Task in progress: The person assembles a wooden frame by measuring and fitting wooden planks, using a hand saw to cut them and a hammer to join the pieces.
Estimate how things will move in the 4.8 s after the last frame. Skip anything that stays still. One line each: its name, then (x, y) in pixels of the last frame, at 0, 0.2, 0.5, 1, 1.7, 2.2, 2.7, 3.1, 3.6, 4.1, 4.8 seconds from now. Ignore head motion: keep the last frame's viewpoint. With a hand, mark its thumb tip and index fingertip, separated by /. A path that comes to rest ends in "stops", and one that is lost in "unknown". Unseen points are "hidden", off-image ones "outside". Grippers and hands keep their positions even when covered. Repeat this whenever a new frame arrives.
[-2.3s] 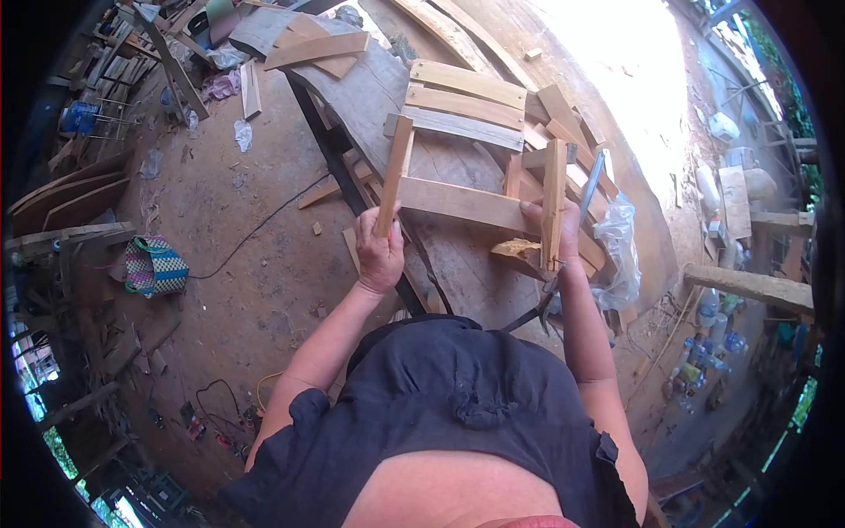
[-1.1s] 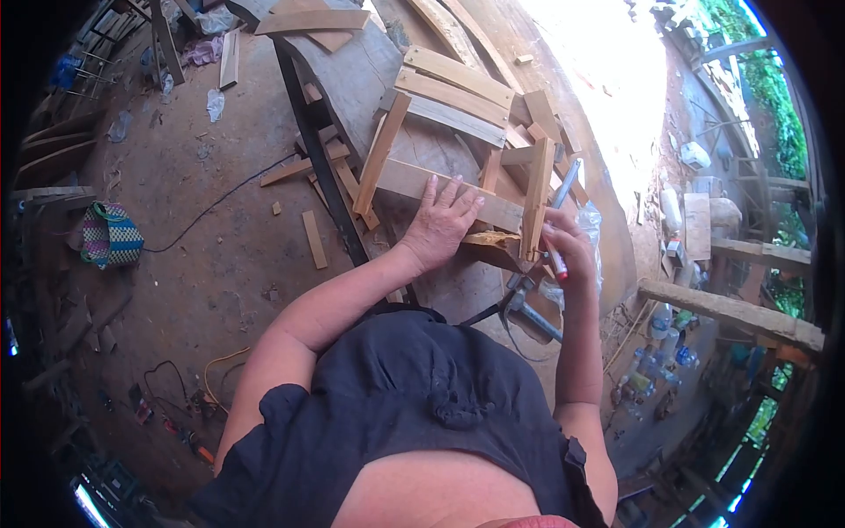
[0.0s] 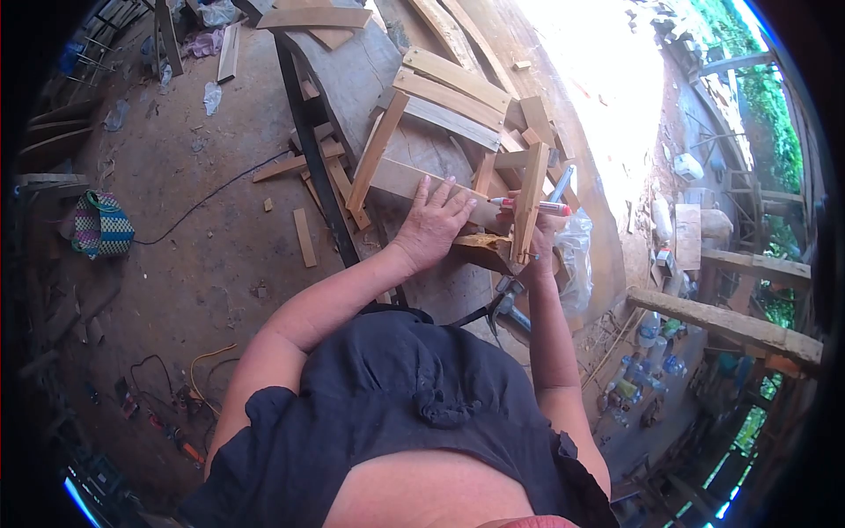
short flat wooden plank: (438, 193) (439, 192) (438, 190) (437, 192) (441, 195) (456, 195) (491, 206) (560, 270) (547, 329) (455, 293) (453, 287)
white and red marker pen: (531, 205) (532, 205) (530, 203) (529, 205) (532, 227) (545, 233) (570, 254) (614, 320) (607, 377) (543, 319) (532, 363)
small red marker cap: hidden hidden hidden hidden hidden (419, 262) (418, 311) (412, 316) (393, 299) (374, 281) (437, 304)
left hand: (454, 222)/(470, 201) (455, 222)/(471, 201) (454, 222)/(472, 200) (454, 222)/(472, 200) (454, 224)/(472, 201) (437, 267)/(447, 242) (430, 302)/(438, 292) (429, 308)/(436, 301) (424, 305)/(434, 289) (382, 291)/(384, 270) (431, 292)/(440, 291)
right hand: (520, 204)/(513, 195) (515, 204)/(512, 193) (510, 204)/(509, 192) (513, 203)/(510, 195) (510, 214)/(526, 205) (525, 224)/(542, 211) (553, 241)/(568, 231) (604, 303)/(619, 298) (597, 362)/(612, 357) (525, 312)/(540, 300) (520, 349)/(538, 334)

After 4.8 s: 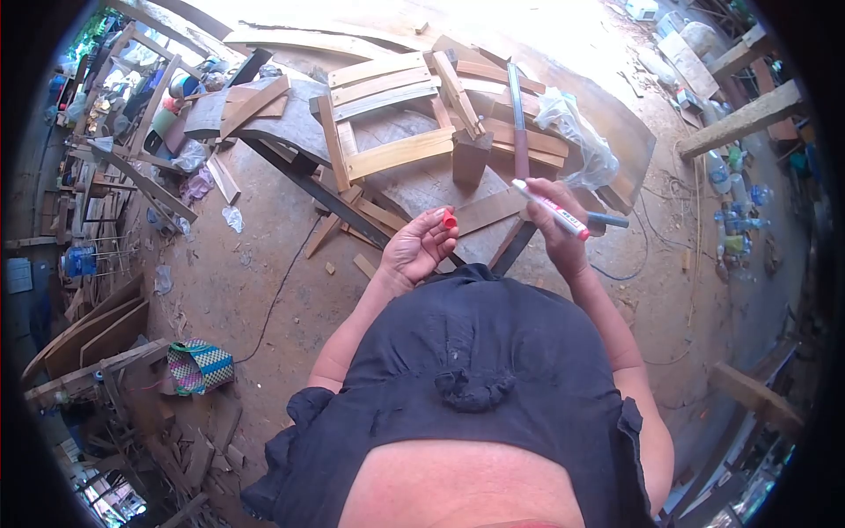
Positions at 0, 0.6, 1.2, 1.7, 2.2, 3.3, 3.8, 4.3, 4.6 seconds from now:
white and red marker pen: (552, 210) (508, 231) (512, 247) (574, 160) (591, 158) hidden hidden hidden hidden
small red marker cap: (449, 220) (463, 223) (466, 250) (568, 138) (591, 135) hidden hidden hidden hidden
left hand: (435, 212)/(446, 210) (451, 214)/(456, 217) (456, 241)/(461, 249) (535, 229)/(527, 211) (567, 132)/(562, 112) (557, 185)/(558, 156) (513, 215)/(490, 191) (511, 209)/(485, 189) (513, 207)/(489, 186)
right hand: (529, 203)/(536, 180) (488, 236)/(493, 221) (488, 251)/(492, 243) (566, 165)/(568, 147) (592, 168)/(587, 143) (611, 199)/(608, 185) (559, 160)/(555, 148) (519, 145)/(526, 132) (530, 137)/(528, 135)

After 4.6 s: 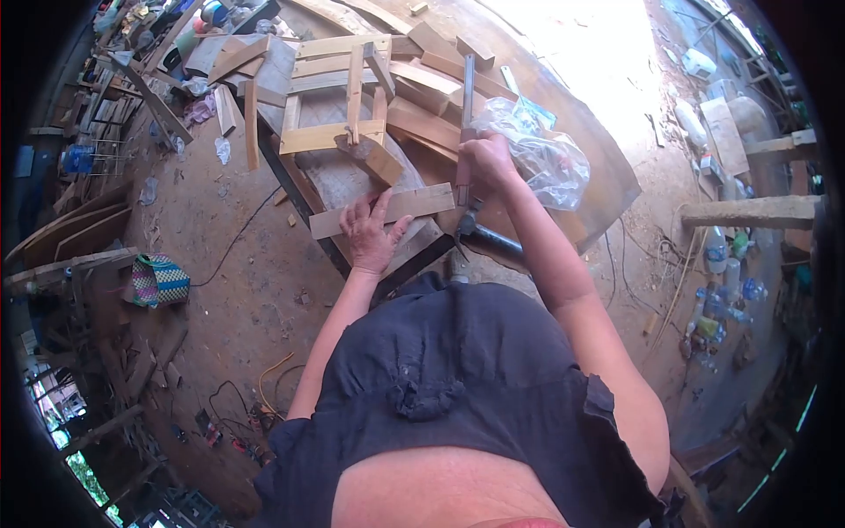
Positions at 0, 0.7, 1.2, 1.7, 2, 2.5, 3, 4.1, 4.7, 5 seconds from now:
short flat wooden plank: (383, 210) (382, 211) (395, 226) (608, 198) (691, 165) (602, 158) (583, 147) (358, 263) (351, 260) (385, 215)
narrow hand saw: (466, 125) (538, 219) (644, 299) (693, 216) (734, 201) (711, 195) (685, 182) (504, 193) (458, 223) (477, 231)
left hand: (411, 219)/(391, 191) (413, 224)/(391, 196) (421, 245)/(402, 216) (644, 212)/(628, 185) (709, 181)/(691, 159) (624, 165)/(611, 148) (609, 154)/(596, 134) (362, 258)/(336, 248) (369, 265)/(356, 240) (406, 231)/(401, 201)
right hand: (464, 148)/(468, 146) (539, 241)/(528, 242) (626, 316)/(620, 308) (685, 236)/(677, 231) (726, 215)/(719, 211) (708, 212)/(702, 210) (688, 204)/(681, 204) (539, 235)/(529, 224) (478, 276)/(473, 264) (491, 286)/(487, 277)

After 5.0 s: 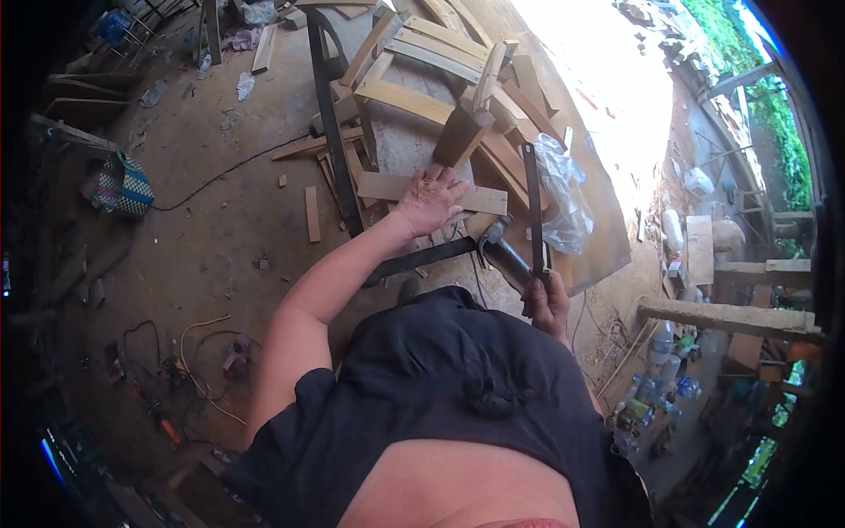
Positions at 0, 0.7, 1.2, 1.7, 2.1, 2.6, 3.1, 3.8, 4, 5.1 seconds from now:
narrow hand saw: (536, 231) (516, 241) (499, 230) (504, 214) (483, 199) (473, 201) (458, 204) (464, 219) (462, 236) (531, 299)
thick wooden block: (461, 136) (461, 136) (461, 136) (461, 136) (461, 136) (461, 136) (461, 136) (487, 148) (485, 161) (542, 96)
long wide grey board: (383, 73) (383, 73) (383, 73) (383, 73) (367, 58) (367, 70) (359, 63) stops
left hand: (457, 213)/(464, 185) (467, 210)/(470, 181) (459, 206)/(459, 176) (417, 182)/(424, 158) (376, 119)/(366, 117) (376, 116)/(367, 119) (359, 117)/(353, 129) (459, 173)/(472, 140) (460, 170)/(471, 140) (479, 205)/(489, 184)
right hand: (535, 281)/(530, 273) (514, 274)/(519, 275) (486, 264)/(480, 265) (471, 231)/(478, 232) (462, 214)/(467, 213) (453, 211)/(459, 211) (442, 216)/(447, 216) (450, 226)/(455, 223) (445, 262)/(450, 252) (504, 319)/(502, 320)

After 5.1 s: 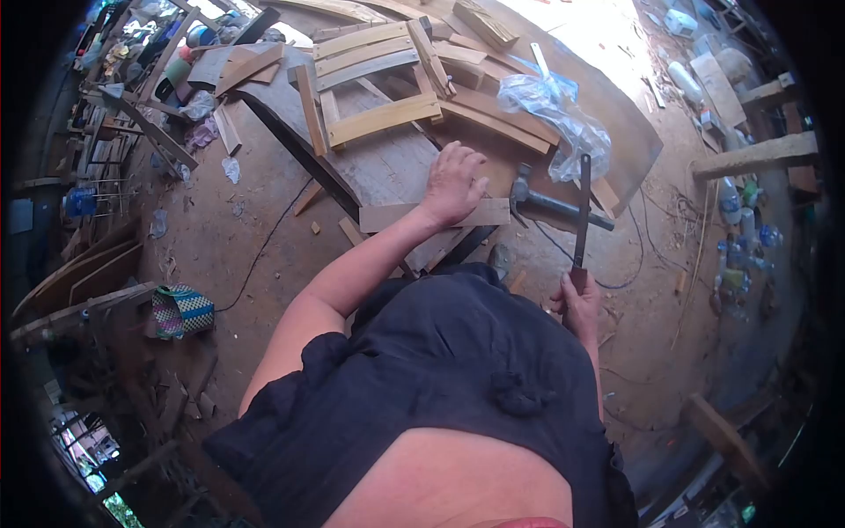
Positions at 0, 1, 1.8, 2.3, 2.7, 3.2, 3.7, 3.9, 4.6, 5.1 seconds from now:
narrow hand saw: (581, 244) (486, 235) (476, 232) (473, 231) (474, 244) (474, 241) (474, 239) (477, 237) (476, 238) (476, 246)
left hand: (487, 181)/(485, 156) (455, 197)/(448, 175) (455, 193)/(445, 164) unknown
right hand: (564, 275)/(563, 277) (491, 274)/(496, 265) (478, 272)/(486, 271) (474, 271)/(483, 269) (472, 284)/(480, 282) (472, 280)/(481, 278) (472, 278)/(478, 272) (475, 277)/(482, 272) (473, 279)/(480, 275) (472, 283)/(480, 281)

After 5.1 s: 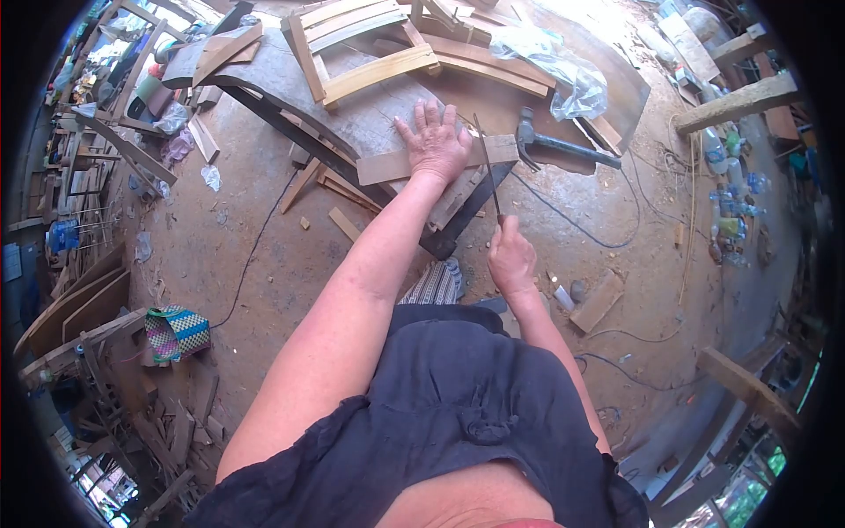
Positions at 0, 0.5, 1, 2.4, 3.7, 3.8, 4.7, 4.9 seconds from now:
right hand: (496, 226)/(504, 223) (496, 226)/(503, 223) (497, 221)/(503, 216) (493, 209)/(501, 205) (494, 217)/(500, 211) (494, 216)/(500, 210) (495, 213)/(503, 210) (497, 228)/(504, 224)

